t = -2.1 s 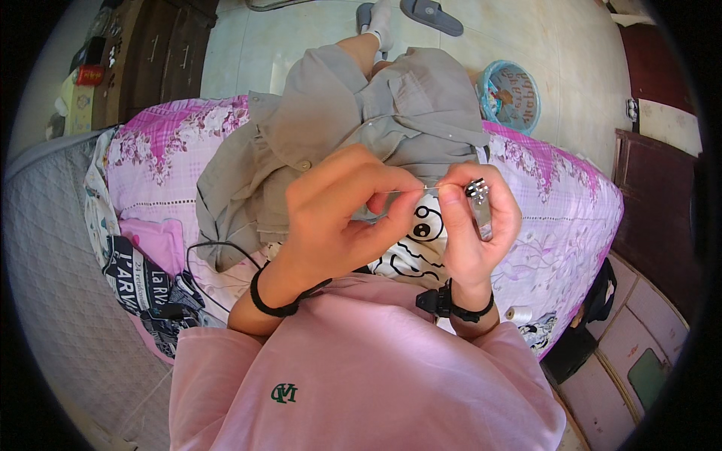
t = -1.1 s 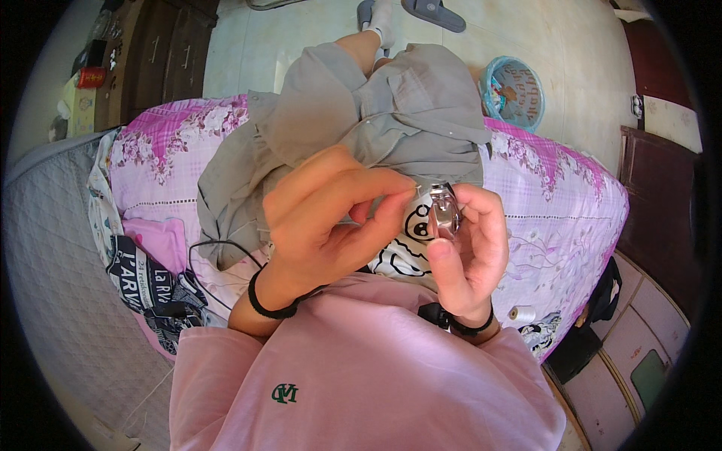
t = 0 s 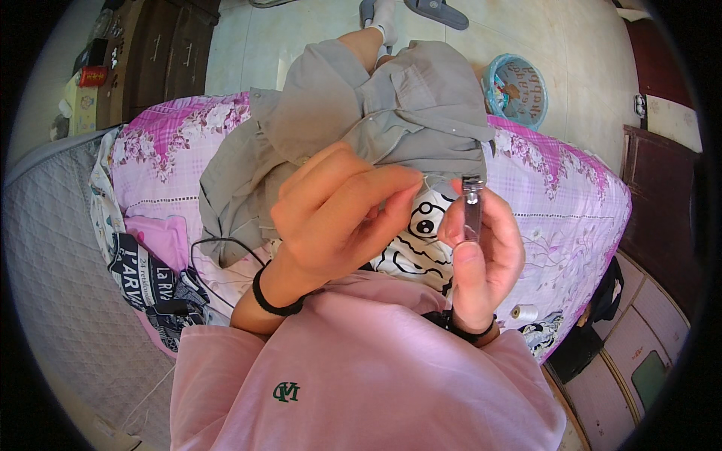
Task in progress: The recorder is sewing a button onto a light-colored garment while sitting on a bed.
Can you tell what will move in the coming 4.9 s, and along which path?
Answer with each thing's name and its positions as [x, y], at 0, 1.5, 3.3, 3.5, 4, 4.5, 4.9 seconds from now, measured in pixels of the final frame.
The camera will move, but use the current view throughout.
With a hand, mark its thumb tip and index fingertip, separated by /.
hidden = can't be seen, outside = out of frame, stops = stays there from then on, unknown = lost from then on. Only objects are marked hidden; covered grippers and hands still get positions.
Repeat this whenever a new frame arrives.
metal nail clipper: [472, 207] [439, 202] [436, 195] [433, 192] [441, 188] [560, 115] [526, 273]
needle with white thread: [425, 179] [425, 179] [390, 176] [386, 168] [373, 160] [351, 183] [324, 168]
left hand: [398, 182]/[405, 173] [403, 179]/[406, 169] [408, 177]/[407, 168] [406, 171]/[404, 164] [395, 165]/[394, 156] [381, 187]/[371, 178] [298, 154]/[311, 161]
right hand: [448, 249]/[469, 184] [430, 243]/[435, 187] [427, 217]/[429, 187] [424, 214]/[428, 181] [429, 208]/[435, 182] [544, 114]/[566, 115] [516, 270]/[529, 273]

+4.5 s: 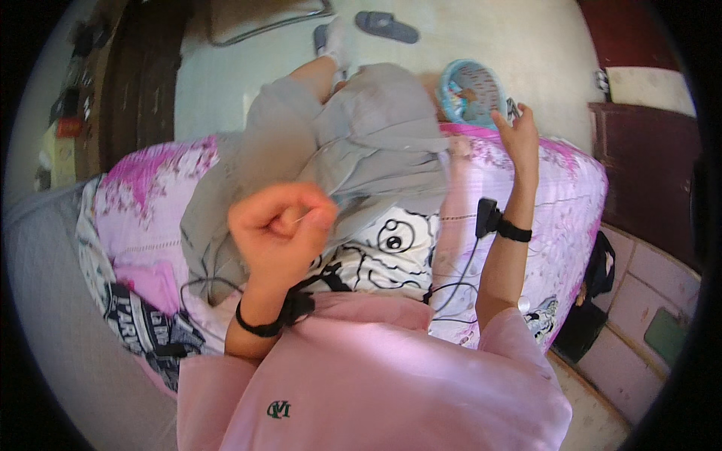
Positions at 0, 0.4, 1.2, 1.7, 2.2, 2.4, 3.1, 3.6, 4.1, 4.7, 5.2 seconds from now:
metal nail clipper: [512, 112] [508, 269] [498, 294] hidden hidden hidden hidden hidden hidden hidden hidden
needle with white thread: [307, 215] [280, 205] [261, 221] [208, 211] [203, 222] [167, 240] [145, 252] [139, 262] [124, 293] hidden hidden
left hand: [334, 215]/[325, 208] [256, 196]/[268, 201] [115, 208]/[120, 201] [100, 194]/[107, 209] [106, 189]/[110, 208] [103, 197]/[109, 213] [102, 222]/[108, 221] [144, 404]/[138, 387] unknown
right hand: [497, 114]/[520, 110] [498, 268]/[512, 268] [477, 186]/[479, 189] [502, 228]/[505, 227] [516, 247]/[514, 256] [514, 251]/[516, 253] [552, 251]/[553, 258] [616, 251]/[609, 241] unknown

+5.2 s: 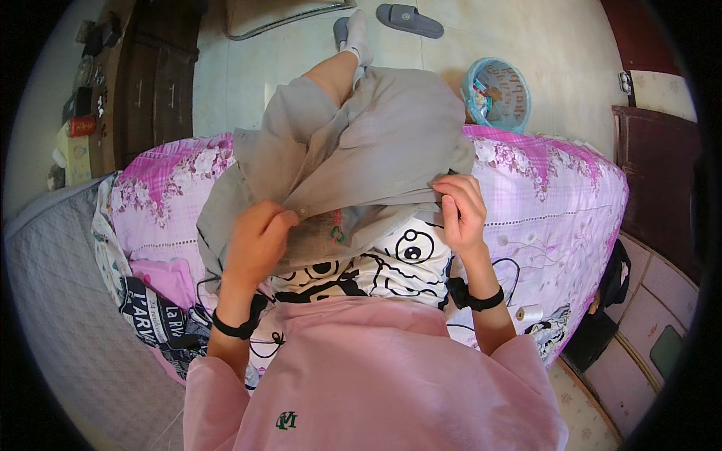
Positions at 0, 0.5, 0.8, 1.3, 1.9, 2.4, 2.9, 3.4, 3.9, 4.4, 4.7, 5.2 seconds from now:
grey button-up shirt: [344, 169] [339, 156] [349, 139] [335, 149] [340, 144] [341, 145] [343, 146] [345, 144] [345, 148] [344, 147] [343, 148] [343, 141]
left hand: [286, 225]/[290, 222] [353, 206]/[366, 188] [371, 180]/[370, 173] [390, 213]/[393, 204] [397, 222]/[402, 205] [390, 216]/[389, 209] [389, 214]/[387, 208] [387, 209]/[384, 203] [389, 212]/[387, 205] [380, 205]/[379, 198] [385, 205]/[384, 198] [367, 189]/[367, 183]
right hand: [445, 198]/[440, 192] [439, 202]/[432, 195] [435, 209]/[434, 221] [421, 236]/[408, 232] [401, 227]/[401, 221] [418, 204]/[426, 199] [413, 214]/[419, 204] [416, 210]/[423, 200] [413, 207]/[420, 203] [409, 207]/[417, 199] [408, 205]/[420, 201] [439, 197]/[448, 194]

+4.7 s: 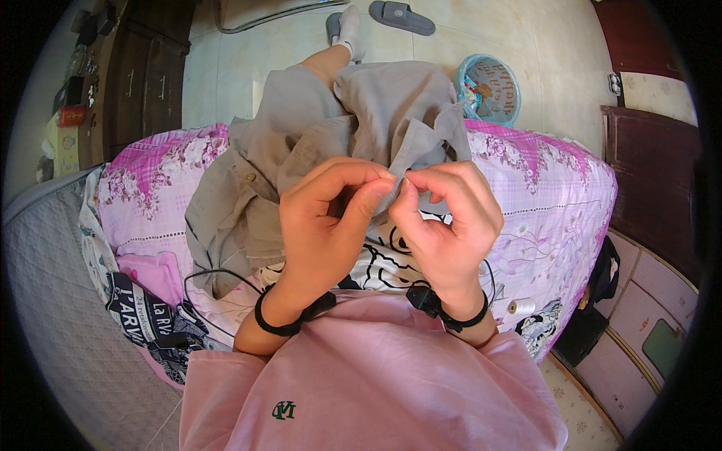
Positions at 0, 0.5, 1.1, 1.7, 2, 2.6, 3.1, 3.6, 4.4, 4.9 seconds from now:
grey button-up shirt: [333, 139] [339, 131] [355, 125] [345, 123] [339, 139] [327, 141] [329, 144] [328, 144] [324, 145] [334, 137]
left hand: [383, 184]/[382, 177] [364, 169]/[364, 163] [340, 161]/[341, 159] [379, 165]/[383, 160] [381, 184]/[384, 176] [377, 179]/[381, 173] [387, 186]/[388, 174] stops
right hand: [406, 185]/[419, 180] [436, 178]/[446, 174] [512, 98]/[510, 102] [456, 138]/[461, 132] [404, 190]/[420, 176] [412, 179]/[424, 177] [407, 181]/[418, 178] [412, 184]/[423, 182] [412, 182]/[420, 179] [470, 156]/[475, 156]

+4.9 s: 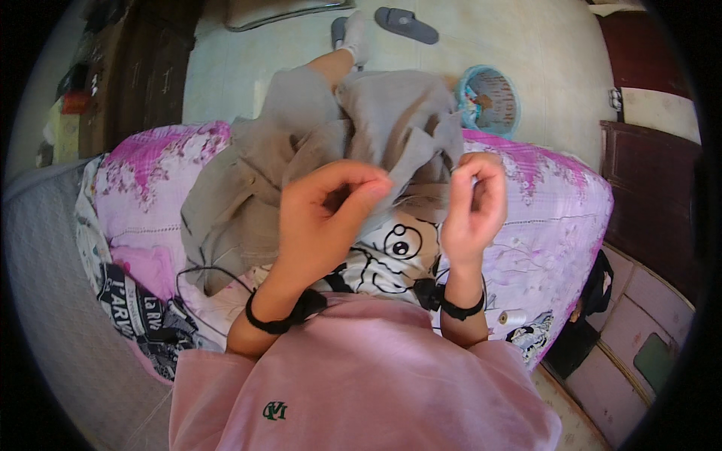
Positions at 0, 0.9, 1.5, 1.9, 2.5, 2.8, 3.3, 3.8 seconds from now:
grey button-up shirt: [327, 143] [331, 145] [320, 151] [321, 150] [325, 153] [319, 155] [316, 158] [323, 169]
left hand: [376, 189]/[381, 184] [365, 194]/[369, 187] [366, 194]/[369, 183] [370, 199]/[371, 186] [366, 215]/[379, 191] [366, 216]/[382, 187] [368, 223]/[380, 191] [378, 229]/[394, 213]
right hand: [461, 167]/[466, 166] [522, 107]/[522, 104] [382, 198]/[389, 188] [387, 197]/[392, 188] [421, 220]/[417, 209] [411, 226]/[406, 213] [409, 228]/[402, 211] [404, 222]/[404, 213]

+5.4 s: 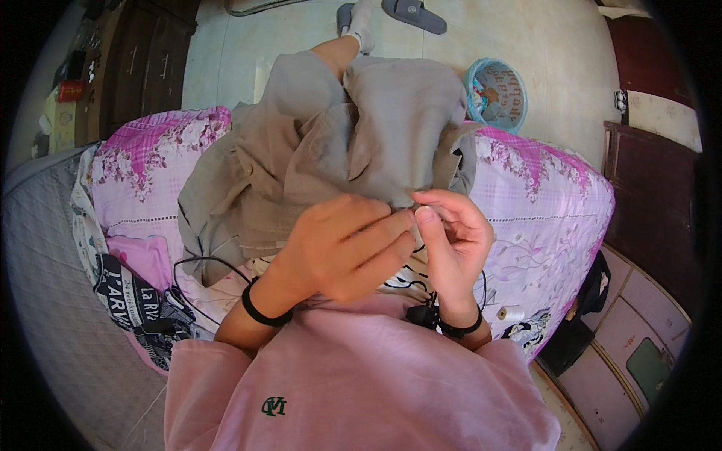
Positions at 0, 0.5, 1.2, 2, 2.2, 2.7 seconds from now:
grey button-up shirt: [333, 156] [332, 143] [333, 137] [342, 141] [338, 152] [331, 158]
needle with white thread: [413, 207] [411, 206] [413, 205] [504, 193] [495, 197] [460, 186]
left hand: [392, 244]/[393, 238] [392, 207]/[398, 196] [379, 203]/[374, 188] [340, 194]/[353, 187] [315, 175]/[333, 166] [288, 159]/[298, 147]
right hand: [418, 213]/[422, 193] [411, 214]/[420, 193] [411, 211]/[418, 195] [637, 222]/[629, 221] [654, 263]/[648, 264] [646, 299]/[643, 298]

